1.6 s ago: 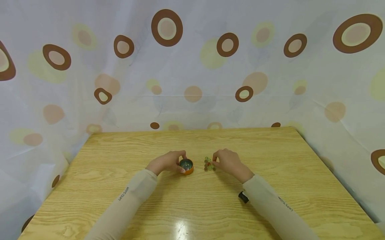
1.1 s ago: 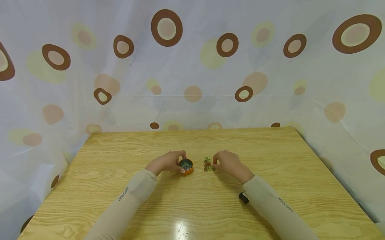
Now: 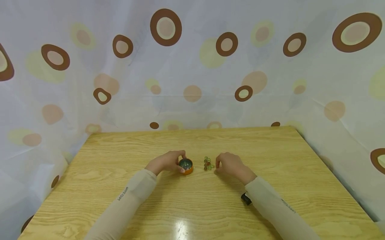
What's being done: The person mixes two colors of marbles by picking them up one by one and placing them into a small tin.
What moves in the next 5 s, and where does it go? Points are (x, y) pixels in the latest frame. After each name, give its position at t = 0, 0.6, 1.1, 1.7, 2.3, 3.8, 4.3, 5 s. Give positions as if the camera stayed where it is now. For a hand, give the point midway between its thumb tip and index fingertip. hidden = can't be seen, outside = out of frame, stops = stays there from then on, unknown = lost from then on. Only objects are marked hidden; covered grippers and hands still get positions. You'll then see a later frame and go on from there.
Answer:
green glass marble: (217, 168) (221, 169) (220, 168) (215, 167) (203, 160) (186, 163) hidden hidden
right hand: (220, 169) (225, 169) (223, 168) (218, 166) (206, 160) (190, 162) (194, 161) (203, 159)

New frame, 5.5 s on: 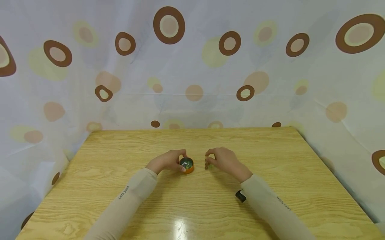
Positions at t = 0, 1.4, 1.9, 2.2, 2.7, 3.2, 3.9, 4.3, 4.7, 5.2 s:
green glass marble: hidden (214, 165) (214, 165) (214, 165) (214, 164) (214, 164) (210, 161) (209, 158) (208, 157) (202, 157)
right hand: (209, 157) (216, 161) (216, 161) (216, 161) (217, 161) (217, 162) (213, 160) (211, 158) (211, 157) (206, 157)

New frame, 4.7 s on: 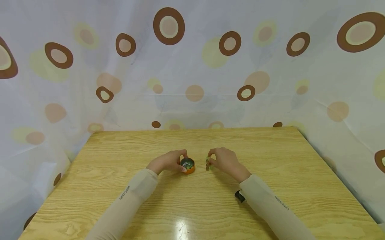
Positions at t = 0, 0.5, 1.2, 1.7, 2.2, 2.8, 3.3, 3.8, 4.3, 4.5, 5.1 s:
green glass marble: (209, 157) (203, 158) (194, 159) (188, 159) (186, 161) hidden hidden hidden hidden hidden hidden
right hand: (212, 157) (207, 157) (198, 159) (192, 160) (191, 160) (202, 157) (212, 155) (215, 158) (215, 162) (215, 164) (215, 166)

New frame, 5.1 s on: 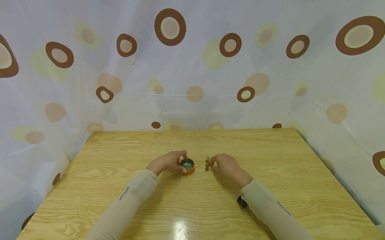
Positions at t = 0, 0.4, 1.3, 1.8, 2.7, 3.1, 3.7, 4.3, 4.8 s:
green glass marble: (212, 169) (212, 168) (209, 163) (202, 159) (192, 160) (191, 161) hidden hidden hidden
right hand: (215, 166) (216, 167) (212, 162) (206, 159) (196, 160) (195, 161) (198, 159) (205, 154) (211, 154)

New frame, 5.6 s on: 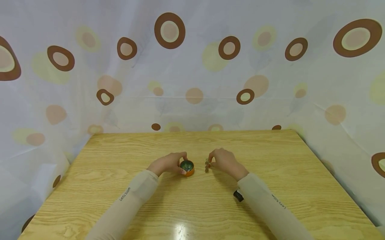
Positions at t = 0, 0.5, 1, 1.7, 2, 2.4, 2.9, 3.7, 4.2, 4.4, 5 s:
red glass marble: (210, 165) (210, 165) (211, 166) (212, 166) (211, 166) (208, 163) (204, 161) (193, 163) (189, 164) (187, 169) (187, 169)
right hand: (213, 162) (213, 166) (214, 166) (216, 166) (215, 165) (212, 163) (207, 161) (197, 163) (192, 163) (195, 161) (209, 151)

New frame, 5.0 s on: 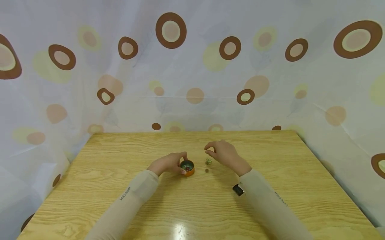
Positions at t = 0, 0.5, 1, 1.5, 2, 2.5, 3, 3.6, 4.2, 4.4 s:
red glass marble: hidden hidden hidden (239, 158) (238, 158) (233, 155) (221, 154) (204, 156) (195, 160) (192, 161)
right hand: (209, 150) (225, 150) (238, 153) (241, 157) (240, 157) (234, 155) (224, 154) (207, 156) (198, 159) (196, 160)

